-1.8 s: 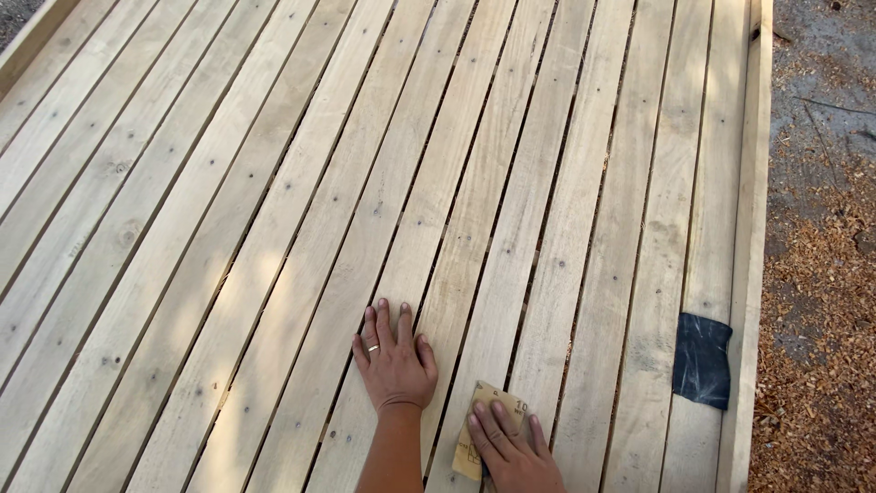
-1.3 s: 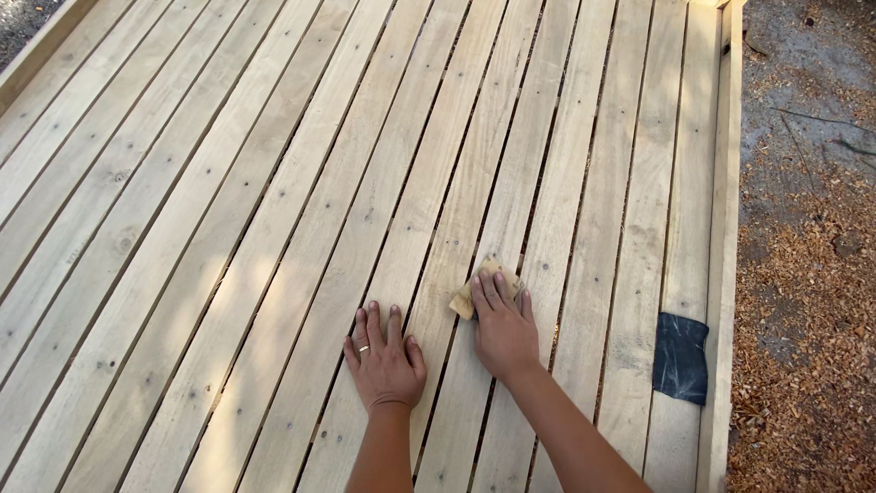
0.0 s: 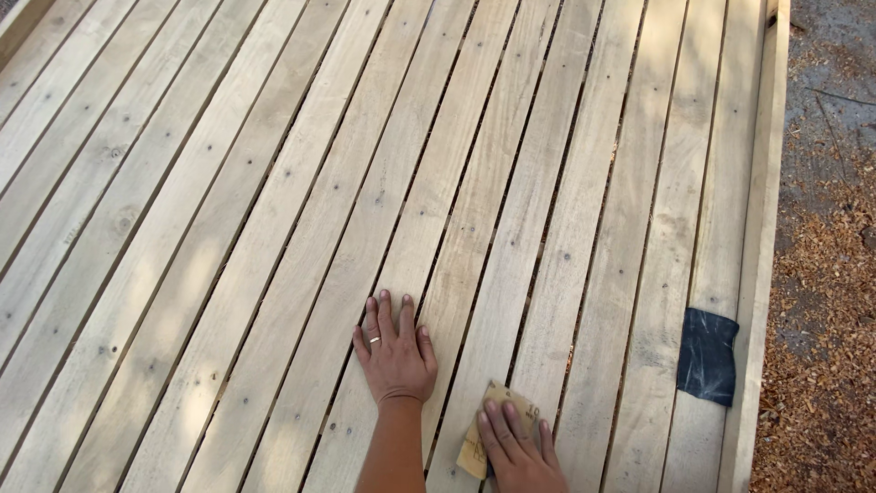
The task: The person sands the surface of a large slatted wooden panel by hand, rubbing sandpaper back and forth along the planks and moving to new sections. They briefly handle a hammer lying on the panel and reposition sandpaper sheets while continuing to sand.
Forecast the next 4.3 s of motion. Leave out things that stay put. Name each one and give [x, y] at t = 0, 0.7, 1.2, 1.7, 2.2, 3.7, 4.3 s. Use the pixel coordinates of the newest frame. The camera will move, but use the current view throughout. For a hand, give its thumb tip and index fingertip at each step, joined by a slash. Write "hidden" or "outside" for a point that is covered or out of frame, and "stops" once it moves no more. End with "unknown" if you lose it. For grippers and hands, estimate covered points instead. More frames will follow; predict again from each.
tan sandpaper sheet: [495, 427] [471, 466] [506, 235] [571, 261] [495, 422] [484, 431] [484, 431]
claw hammer with wooden handle: hidden hidden hidden hidden hidden outside [621, 371]
left hand: [422, 328]/[405, 296] [422, 328]/[407, 296] [419, 327]/[405, 295] [418, 330]/[403, 299] [413, 304]/[400, 275] [299, 403]/[332, 416] [463, 323]/[430, 286]
right hand: [488, 449]/[476, 398] outside/[440, 460] [497, 261]/[495, 222] [562, 290]/[559, 250] [495, 448]/[481, 399] outside/[360, 433] [588, 368]/[595, 380]

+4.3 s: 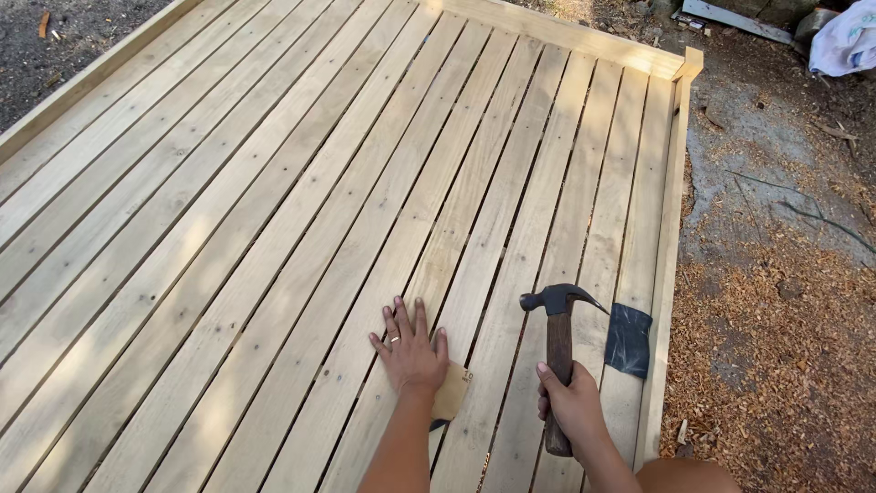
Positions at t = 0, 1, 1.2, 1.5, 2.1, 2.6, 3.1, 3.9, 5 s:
black sandpaper sheet with tan printed back: [628, 340] [628, 340] [628, 340] [628, 340] [628, 340] [628, 340] [628, 329] [598, 329] [429, 294]
claw hammer with wooden handle: [558, 353] [510, 295] [506, 295] [493, 248] [528, 335] [569, 301] stops
left hand: [439, 329]/[414, 297] [437, 343]/[415, 312] [437, 344]/[415, 311] [438, 342]/[415, 311] [438, 335]/[414, 302] [434, 345]/[411, 314] [442, 369]/[426, 336] [475, 354]/[460, 327] [417, 326]/[414, 297]
right hand: [537, 362]/[544, 375] [498, 306]/[513, 321] [495, 303]/[509, 321] [478, 270]/[494, 279] [521, 359]/[543, 357] [565, 355]/[589, 339] [578, 352]/[611, 328] [584, 331]/[584, 318] [497, 309]/[515, 294]

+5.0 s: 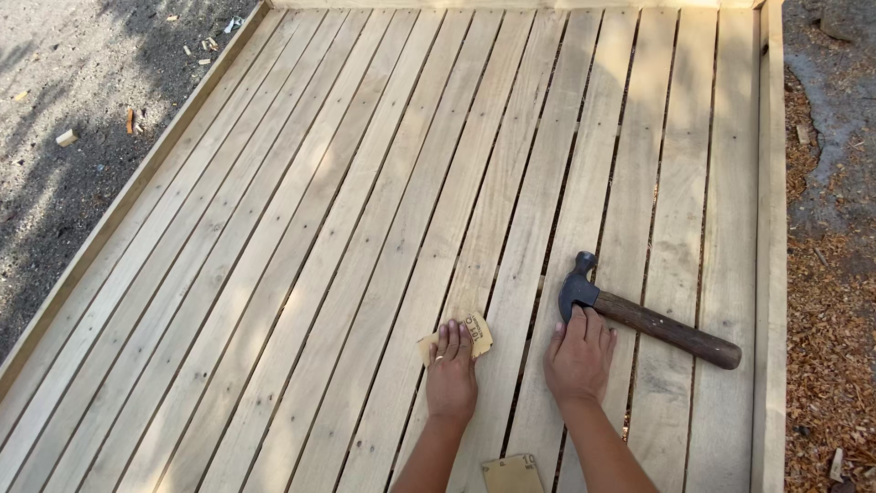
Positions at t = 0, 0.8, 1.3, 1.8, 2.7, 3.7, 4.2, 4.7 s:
black sandpaper sheet with tan printed back: [456, 340] [441, 451] [491, 219] [454, 403] [448, 426] [443, 273] [426, 399] [476, 179]
left hand: [469, 354]/[462, 323] [438, 444]/[445, 431] [497, 231]/[493, 215] [454, 430]/[452, 398] [449, 435]/[446, 410] [434, 300]/[431, 279] [432, 416]/[427, 385] [478, 191]/[471, 177]
right hand: [557, 328]/[577, 307] [551, 331]/[578, 303] [552, 332]/[579, 305] [548, 331]/[579, 303] [543, 331]/[574, 304] [544, 338]/[578, 310] [544, 333]/[577, 305] [542, 344]/[578, 315]

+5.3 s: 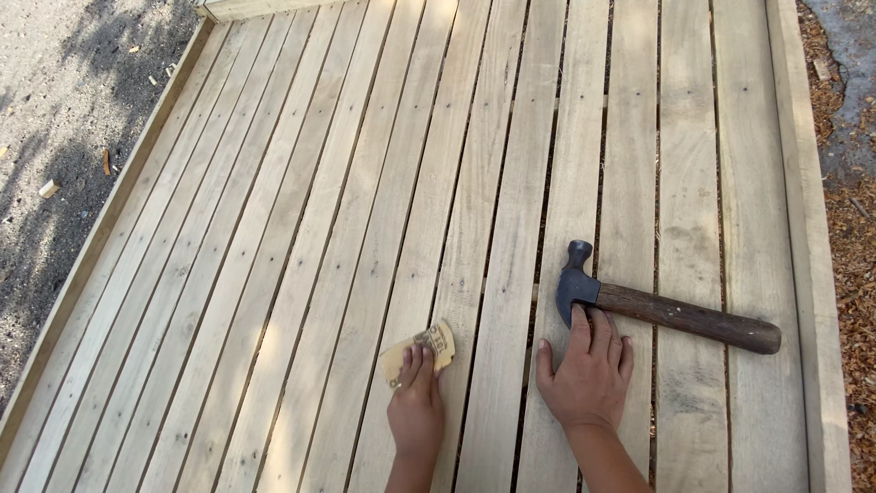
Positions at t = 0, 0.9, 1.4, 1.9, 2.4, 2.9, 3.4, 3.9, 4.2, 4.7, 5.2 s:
black sandpaper sheet with tan printed back: [418, 353] [431, 232] [439, 190] [443, 168] [442, 180] [437, 210] [433, 360] [473, 210] [464, 264] [465, 249] [437, 458]
left hand: [430, 368]/[426, 348] [444, 239]/[434, 220] [443, 198]/[438, 180] [447, 194]/[443, 180] [445, 198]/[440, 183] [445, 224]/[442, 204] [451, 376]/[446, 350] [488, 223]/[485, 201] [476, 279]/[473, 256] [477, 268]/[475, 245] [453, 461]/[449, 435]
right hand: [544, 344]/[581, 306] [543, 350]/[581, 312] [548, 362]/[588, 323] [551, 361]/[590, 324] [549, 360]/[589, 324] [548, 355]/[585, 316] [543, 352]/[581, 313] [545, 351]/[584, 313] [546, 349]/[585, 310] [545, 351]/[582, 313] [541, 345]/[577, 304]

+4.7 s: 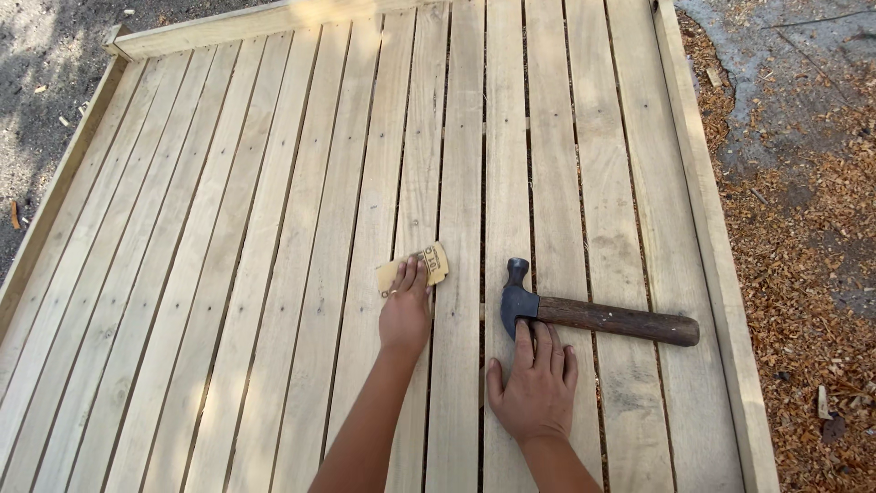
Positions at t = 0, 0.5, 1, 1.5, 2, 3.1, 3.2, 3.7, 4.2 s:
black sandpaper sheet with tan printed back: [412, 270] [404, 484] [409, 286] [369, 423] [395, 381] [320, 415] outside [327, 257] [288, 461]
left hand: [425, 287]/[421, 264] [420, 484]/[414, 458] [424, 308]/[417, 284] [386, 440]/[377, 410] [403, 403]/[402, 376] [338, 436]/[326, 406] outside/[324, 488] [345, 263]/[333, 242] [304, 471]/[291, 441]
right hand: [495, 362]/[526, 321] [491, 355]/[520, 313] [492, 352]/[521, 310] [492, 350]/[521, 306] [496, 344]/[524, 301] [502, 346]/[531, 303] [502, 345]/[530, 301] [505, 350]/[535, 306] [506, 338]/[536, 295]

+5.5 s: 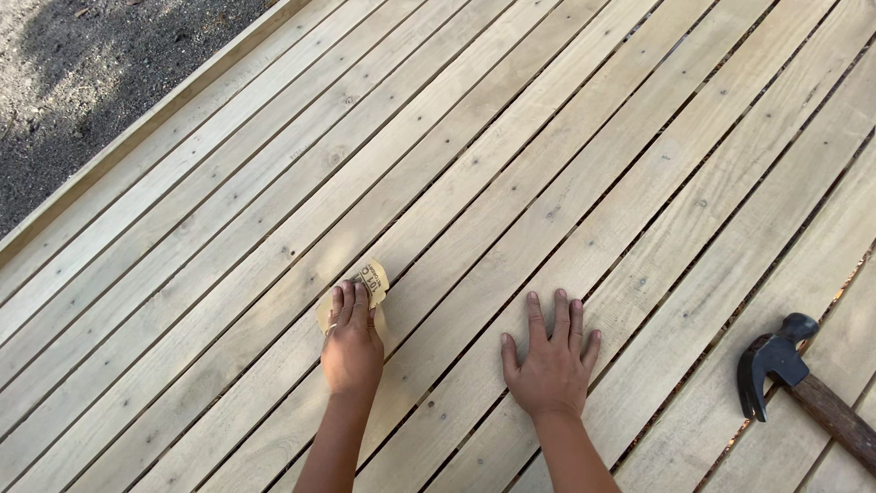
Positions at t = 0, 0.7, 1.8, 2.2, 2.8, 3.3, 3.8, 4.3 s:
black sandpaper sheet with tan printed back: [353, 294] [452, 233] [383, 290] [378, 234] [416, 203] [383, 234] [469, 144] [386, 227]
left hand: [379, 309]/[373, 284] [469, 244]/[469, 214] [387, 298]/[387, 271] [403, 239]/[394, 215] [437, 208]/[432, 183] [403, 242]/[406, 215] [488, 153]/[487, 130] [404, 237]/[405, 211]
right hand: [507, 337]/[533, 293] [509, 342]/[535, 296] [507, 341]/[533, 295] [506, 345]/[532, 298] [503, 349]/[530, 302] stops

